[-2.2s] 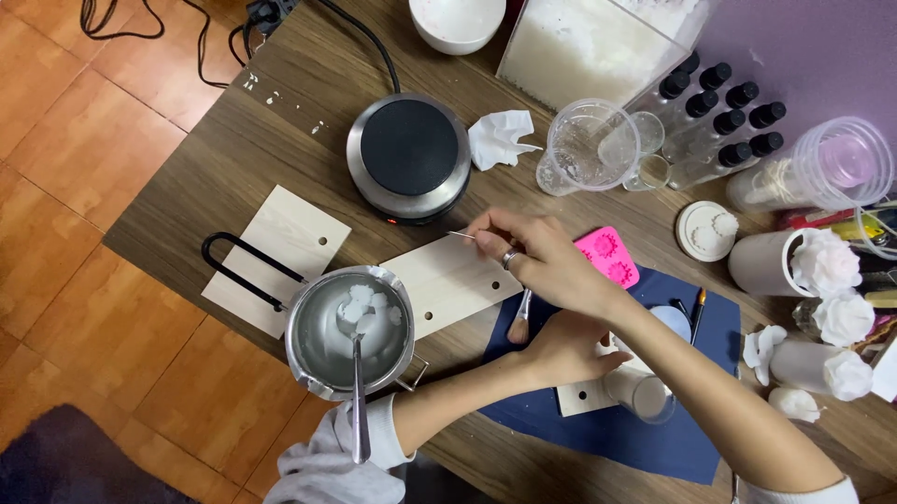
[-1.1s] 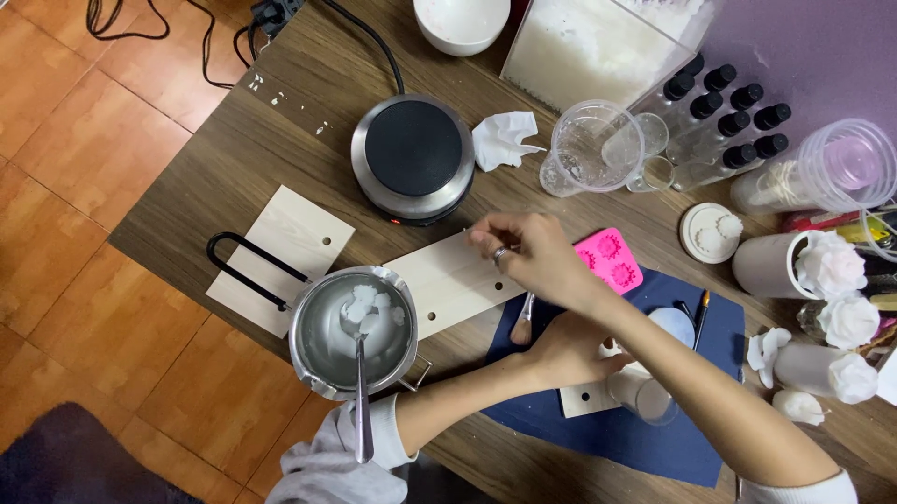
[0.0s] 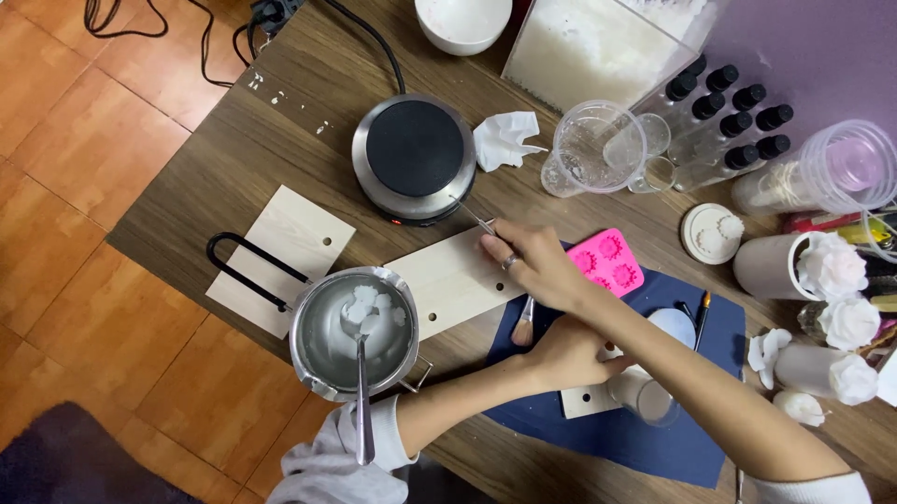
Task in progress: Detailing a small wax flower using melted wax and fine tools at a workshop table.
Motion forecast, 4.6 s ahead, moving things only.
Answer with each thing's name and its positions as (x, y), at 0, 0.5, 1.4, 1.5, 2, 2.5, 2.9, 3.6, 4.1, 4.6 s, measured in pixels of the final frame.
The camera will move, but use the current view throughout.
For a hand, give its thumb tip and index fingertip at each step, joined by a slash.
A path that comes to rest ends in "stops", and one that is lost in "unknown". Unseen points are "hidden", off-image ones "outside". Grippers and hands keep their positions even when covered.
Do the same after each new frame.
thin metal sculpting tool: (485, 225) (490, 194) (480, 203) (480, 203) (481, 204) (471, 195) stops
right hand: (485, 239)/(496, 256) (532, 212)/(525, 217) (521, 230)/(495, 209) (521, 229)/(495, 210) (521, 231)/(494, 211) (513, 221)/(488, 202) stops

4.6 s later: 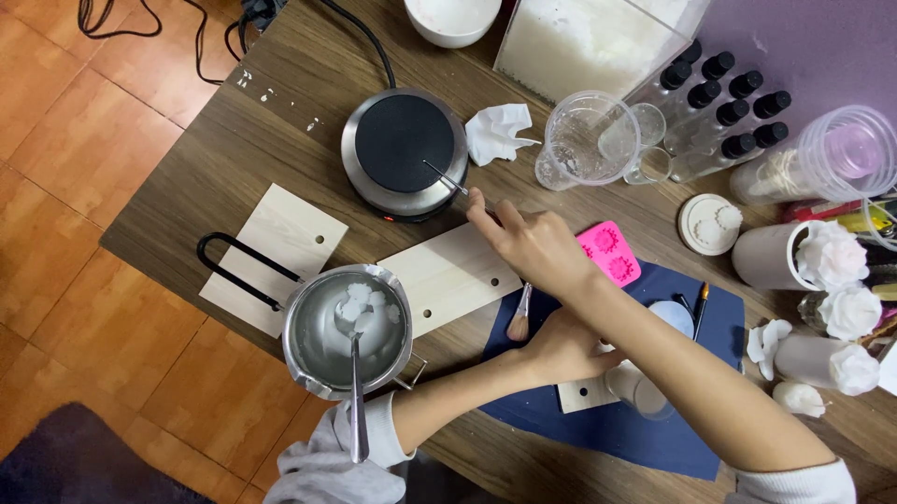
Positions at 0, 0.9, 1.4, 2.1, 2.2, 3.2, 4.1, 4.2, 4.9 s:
thin metal sculpting tool: (461, 189) (461, 190) (460, 190) (466, 195) (464, 215) (444, 271) (454, 264) (454, 264) (440, 267)
right hand: (502, 219)/(473, 195) (503, 221)/(475, 196) (503, 220)/(473, 196) (499, 221)/(486, 205) (495, 230)/(487, 215) (464, 252)/(416, 226) (477, 244)/(427, 222) (476, 244)/(426, 223) (457, 244)/(409, 223)

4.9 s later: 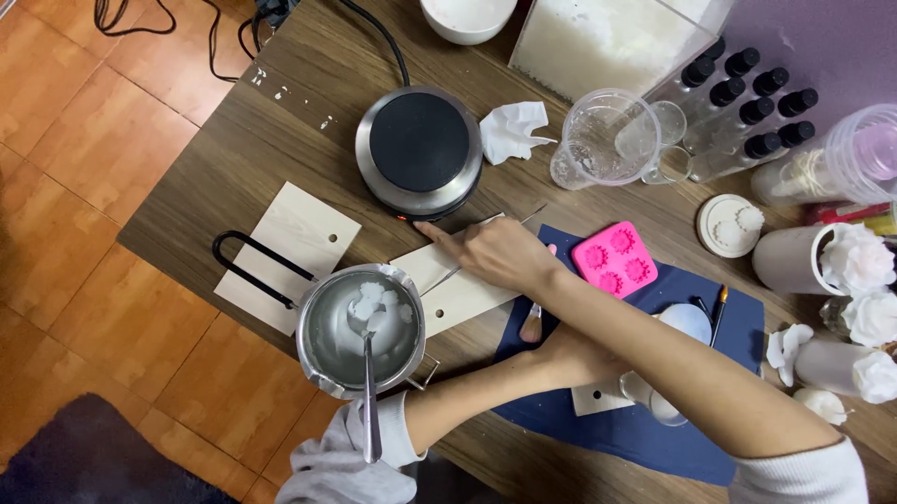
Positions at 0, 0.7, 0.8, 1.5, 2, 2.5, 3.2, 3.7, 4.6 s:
thin metal sculpting tool: (457, 270) (466, 270) (463, 269) (495, 249) (479, 187) (479, 189) (480, 190) (483, 190) (698, 315)
left hand: (652, 352)/(633, 327) (644, 354)/(624, 348) (645, 352)/(624, 347) (648, 360)/(630, 347) (644, 360)/(626, 348) (647, 359)/(631, 345) (646, 357)/(633, 342) (646, 345)/(633, 326) (629, 282)/(626, 260)
right hand: (475, 247)/(426, 225) (481, 242)/(432, 225) (477, 242)/(428, 225) (494, 252)/(498, 221) (504, 205)/(514, 215) (512, 214)/(508, 215) (514, 216)/(503, 209) (516, 214)/(498, 191) (725, 327)/(716, 324)

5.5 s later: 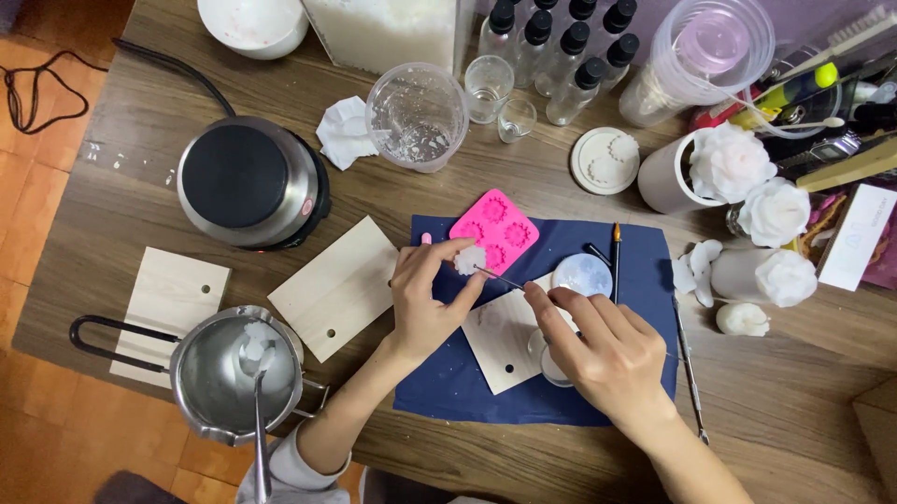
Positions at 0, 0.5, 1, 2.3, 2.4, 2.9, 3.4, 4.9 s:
right hand: (555, 296)/(530, 289) (558, 292)/(532, 286) (559, 294)/(530, 287) (546, 285)/(543, 282) (542, 285)/(544, 282) (540, 287)/(547, 283) (566, 293)/(546, 287) (556, 286)/(556, 301)

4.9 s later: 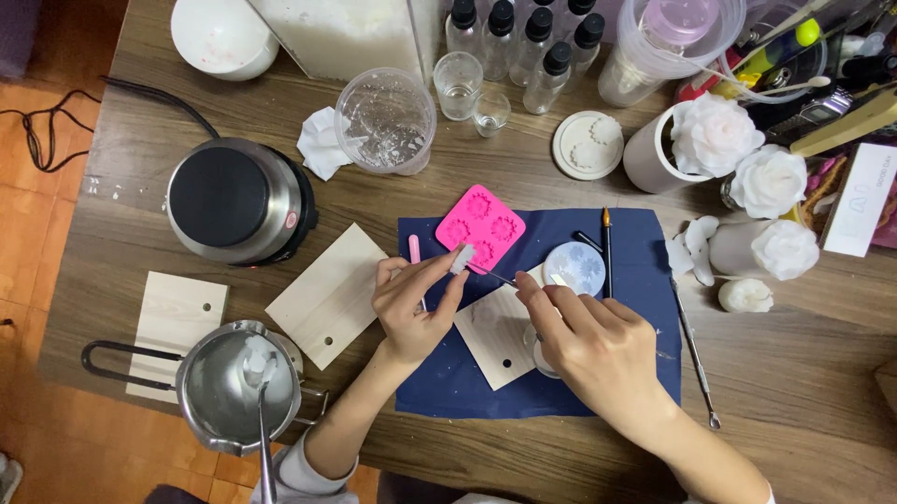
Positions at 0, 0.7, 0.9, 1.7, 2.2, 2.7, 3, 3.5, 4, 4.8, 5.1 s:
thin metal sculpting tool: (509, 283) (505, 283) (504, 283) (505, 284) (507, 286) (509, 290) (510, 293) (422, 242) (316, 168) (296, 151) (381, 300)
small white wax flower: (461, 259) (459, 259) (458, 259) (459, 257) (460, 258) (462, 259) (454, 251) (482, 304) (487, 305) (493, 306) (491, 314)
crumpled white tissue: (321, 143) (321, 143) (321, 143) (321, 143) (321, 143) (321, 143) (321, 143) (321, 143) (321, 143) (283, 141) (346, 250)
left hand: (463, 267)/(457, 256) (462, 268)/(454, 254) (461, 268)/(453, 255) (463, 267)/(454, 255) (464, 265)/(458, 256) (463, 265)/(458, 254) (452, 261)/(445, 248) (475, 299)/(481, 302) (481, 309)/(465, 317) (504, 313)/(490, 309) (482, 303)/(491, 292)
right hand: (533, 281)/(535, 296) (529, 293)/(520, 278) (528, 297)/(516, 279) (568, 301)/(519, 281) (558, 303)/(523, 283) (527, 306)/(523, 283) (541, 308)/(527, 290) (427, 256)/(427, 245) (309, 201)/(315, 187) (308, 179)/(291, 148) (400, 326)/(365, 282)

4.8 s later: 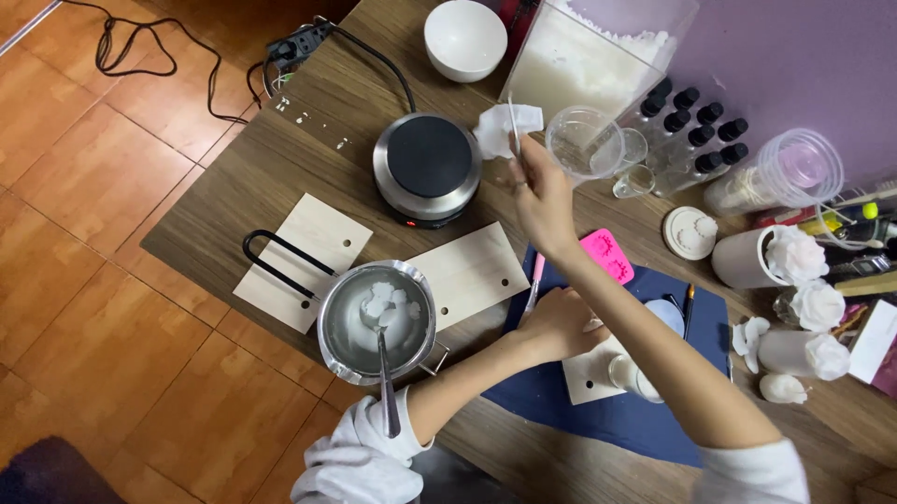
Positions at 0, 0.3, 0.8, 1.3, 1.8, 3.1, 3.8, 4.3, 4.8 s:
thin metal sculpting tool: (517, 140) (627, 259) (663, 307) (653, 301) (660, 299) (609, 299) (628, 255) (515, 191) (464, 213)
small white wax flower: (594, 325) (604, 327) (620, 332) (620, 332) (620, 332) (619, 315) (617, 274) (603, 272) (590, 269)
crumpled white tissue: (506, 129) (603, 216) (634, 277) (630, 280) (606, 261) (556, 210) stops
left hand: (608, 332)/(588, 328) (619, 310)/(624, 305) (599, 279)/(609, 276) (615, 288)/(617, 275) (587, 261)/(587, 271) (578, 240)/(575, 208) (589, 267)/(605, 261) (562, 246)/(569, 236) (565, 245)/(568, 233)
right hand: (516, 164)/(512, 136) (632, 285)/(621, 242) (680, 323)/(658, 293) (690, 318)/(659, 297) (715, 338)/(682, 286) (609, 327)/(601, 316) (625, 276)/(623, 263) (529, 205)/(512, 205) (478, 230)/(475, 224)

